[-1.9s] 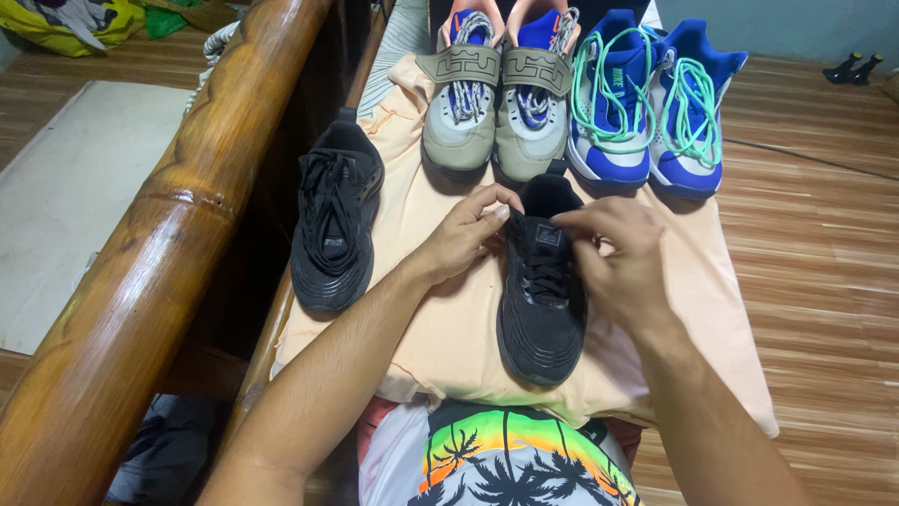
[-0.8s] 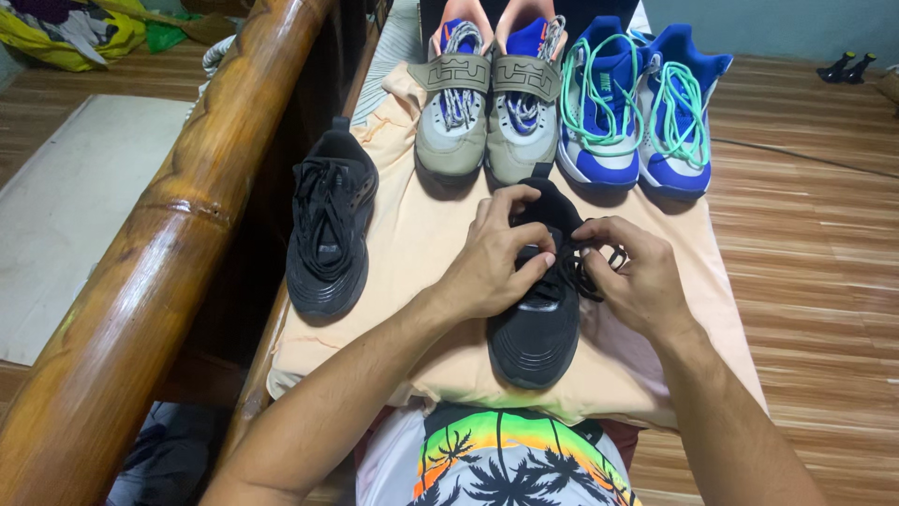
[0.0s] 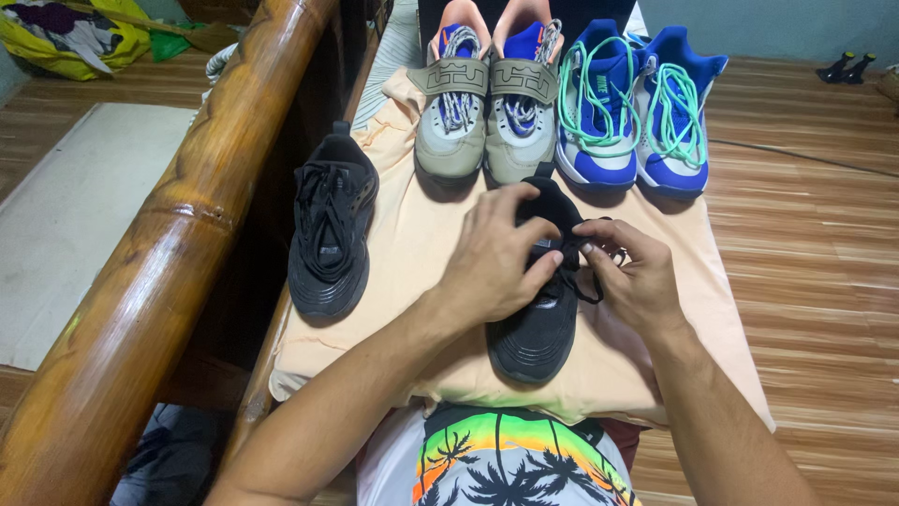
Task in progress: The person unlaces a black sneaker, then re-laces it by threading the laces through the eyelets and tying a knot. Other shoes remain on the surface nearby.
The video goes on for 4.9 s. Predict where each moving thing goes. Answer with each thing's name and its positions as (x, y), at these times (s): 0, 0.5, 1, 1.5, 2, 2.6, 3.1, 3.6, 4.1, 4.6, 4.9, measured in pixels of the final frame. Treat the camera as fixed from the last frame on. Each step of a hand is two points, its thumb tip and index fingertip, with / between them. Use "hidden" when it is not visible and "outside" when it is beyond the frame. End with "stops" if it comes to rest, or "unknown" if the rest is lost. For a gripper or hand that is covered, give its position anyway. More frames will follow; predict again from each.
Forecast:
black shoelace: (559, 273) (543, 269) (541, 268) (558, 273) (536, 268) (561, 275) (544, 272) (539, 271) (560, 275) (539, 272) (537, 273)
left hand: (554, 260)/(548, 239) (516, 251)/(509, 245) (492, 243)/(488, 228) (545, 255)/(539, 246) (478, 249)/(474, 249) (553, 265)/(548, 252) (510, 260)/(503, 257) (496, 251)/(490, 242) (547, 262)/(540, 256) (504, 256)/(498, 257) (490, 254)/(484, 248)

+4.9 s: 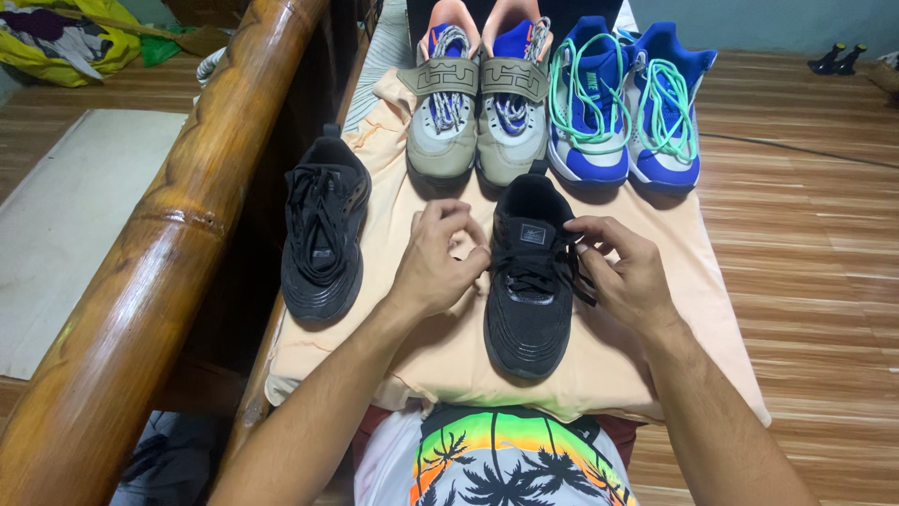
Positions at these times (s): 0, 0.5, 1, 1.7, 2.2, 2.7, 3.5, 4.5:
black shoelace: (531, 270) (549, 272) (535, 270) (513, 273) (540, 269) (513, 275) (532, 277) (541, 274)
left hand: (484, 252)/(478, 246) (536, 256)/(533, 248) (504, 242)/(498, 242) (481, 225)/(501, 201) (492, 230)/(503, 223) (487, 230)/(495, 223) (476, 233)/(502, 205) (488, 225)/(502, 221)
right hand: (585, 251)/(570, 227) (584, 253)/(569, 227) (580, 252)/(570, 228) (529, 270)/(528, 255) (574, 253)/(574, 252) (531, 272)/(532, 244) (574, 264)/(575, 235) (604, 254)/(606, 254)

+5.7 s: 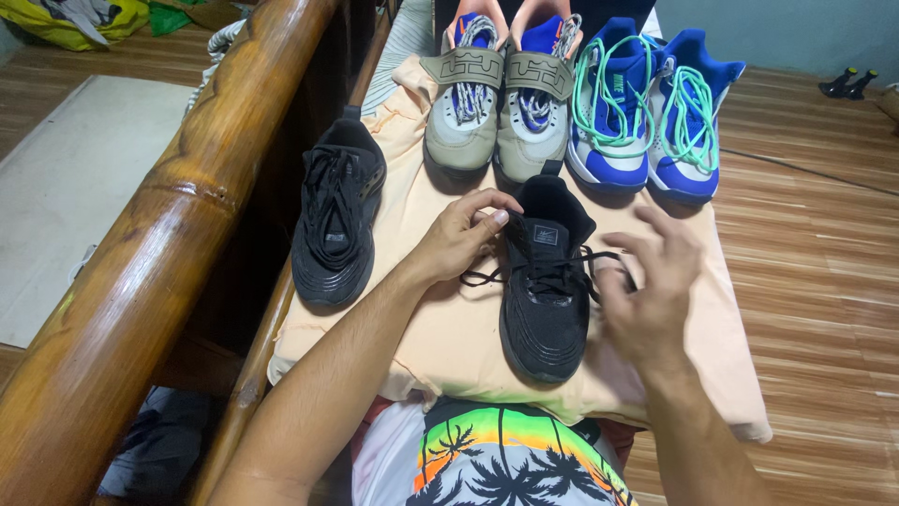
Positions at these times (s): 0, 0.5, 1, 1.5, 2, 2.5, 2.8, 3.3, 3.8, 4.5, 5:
left hand: (508, 216)/(520, 213) (507, 215)/(519, 214) (508, 215)/(520, 213) (508, 215)/(518, 213) (508, 214)/(520, 213) (508, 213)/(519, 214) (507, 214)/(519, 213) (554, 261)/(555, 247) (534, 263)/(531, 255) (565, 271)/(553, 252) (527, 265)/(520, 262)
right hand: (602, 262)/(603, 247) (581, 268)/(584, 268) (598, 267)/(599, 253) (576, 266)/(580, 266) (570, 266)/(569, 251) (570, 263)/(533, 256) (612, 240)/(591, 225) (604, 253)/(583, 230) (604, 246)/(591, 232) stops

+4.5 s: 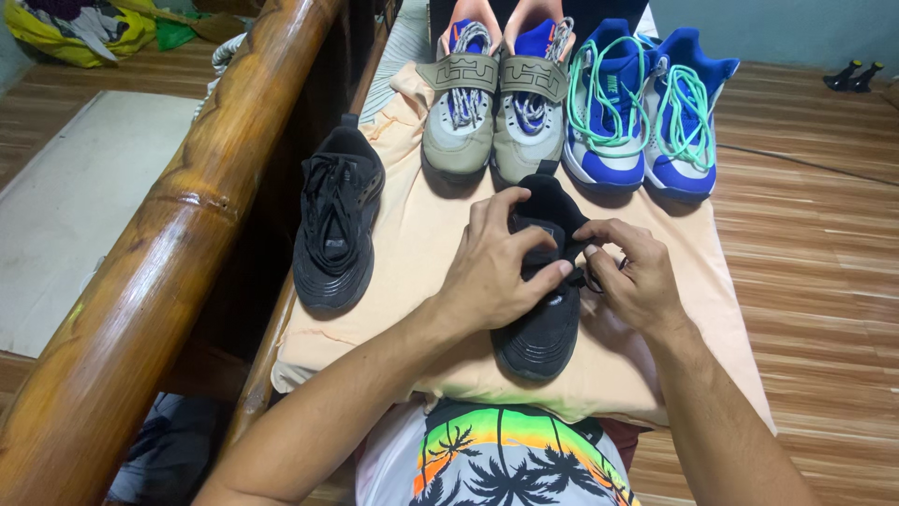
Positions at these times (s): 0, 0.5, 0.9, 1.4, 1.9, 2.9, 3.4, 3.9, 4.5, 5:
black shoelace: (566, 278) (550, 272) (543, 273) (543, 273) (543, 271) (561, 275) (542, 272) (565, 278) (545, 276) (546, 275)
left hand: (560, 271)/(548, 253) (523, 267)/(516, 264) (488, 258)/(482, 260) (487, 259)/(483, 263) (478, 266)/(470, 270) (544, 269)/(535, 265) (493, 254)/(493, 261) (552, 274)/(546, 264) (515, 256)/(511, 254) (486, 262)/(483, 257)
right hand: (594, 249)/(583, 234) (599, 248)/(586, 234) (586, 273)/(576, 224) (588, 263)/(576, 222) (593, 259)/(585, 223) (597, 263)/(583, 232) (601, 262)/(583, 231) (603, 259)/(586, 237) (597, 246)/(587, 236) (595, 252)/(586, 224)

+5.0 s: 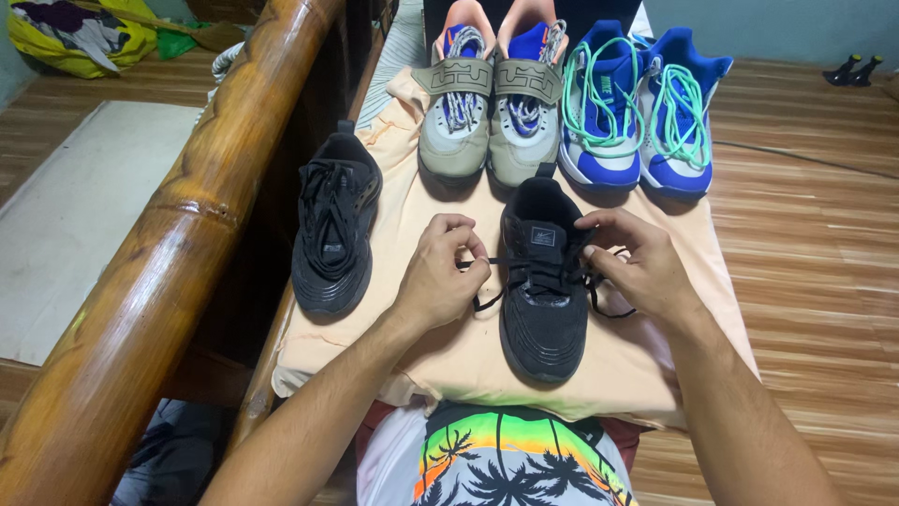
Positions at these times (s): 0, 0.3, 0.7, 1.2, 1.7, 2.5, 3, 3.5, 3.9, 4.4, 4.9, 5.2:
black shoelace: (541, 274) (558, 275) (560, 274) (562, 275) (548, 275) (563, 278) (548, 277) (560, 277) (563, 276) (550, 276) (529, 273) (497, 276)
left hand: (481, 262)/(478, 257) (538, 263)/(537, 243) (548, 271)/(539, 258) (546, 273)/(536, 269) (504, 272)/(494, 271) (551, 276)/(544, 265) (516, 275)/(508, 275) (531, 272)/(524, 250) (548, 273)/(542, 267) (529, 263)/(523, 264) (474, 234)/(481, 244) (455, 216)/(461, 222)
right hand: (589, 251)/(579, 223) (580, 276)/(569, 219) (584, 277)/(570, 221) (585, 269)/(572, 221) (600, 251)/(588, 216) (587, 270)/(570, 223) (586, 265)/(574, 223) (591, 257)/(578, 219) (590, 257)/(577, 219) (580, 263)/(568, 222) (586, 259)/(574, 228) (596, 245)/(584, 220)

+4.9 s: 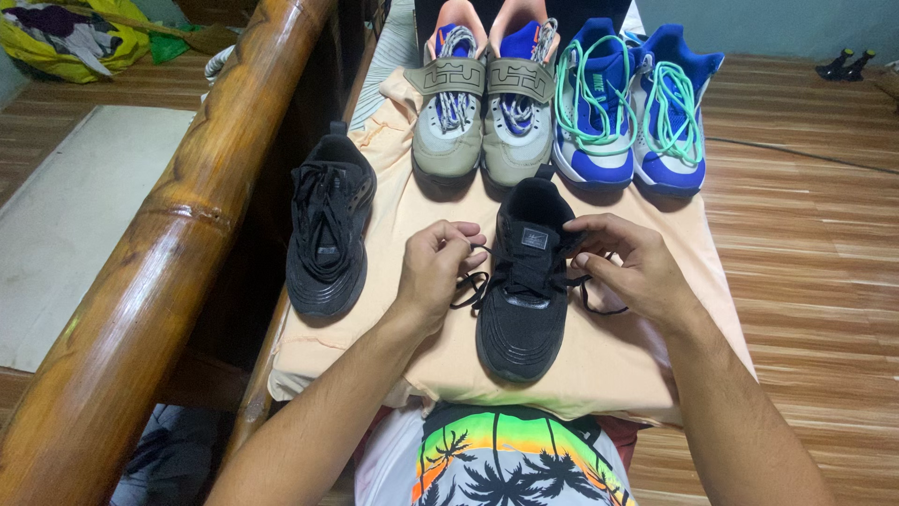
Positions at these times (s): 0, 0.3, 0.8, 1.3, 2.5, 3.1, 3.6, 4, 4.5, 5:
black shoelace: (523, 275) (492, 279) (532, 281) (515, 281) (513, 275) (540, 275) (507, 278) (532, 286) stops
left hand: (468, 237)/(474, 247) (448, 219)/(455, 225) (472, 226)/(480, 199) (503, 237)/(522, 210) (486, 223)/(496, 215) (482, 219)/(492, 214) (487, 232)/(504, 221) (487, 229)/(500, 221) (494, 228)/(508, 219) (493, 223)/(503, 220)
right hand: (580, 261)/(568, 229) (590, 247)/(578, 222) (572, 255)/(568, 243) (532, 291)/(534, 276) (533, 286)/(533, 260) (604, 274)/(605, 273) (526, 283)/(527, 266) (560, 280)/(562, 278) (570, 274)/(568, 257) (547, 278)/(551, 275)

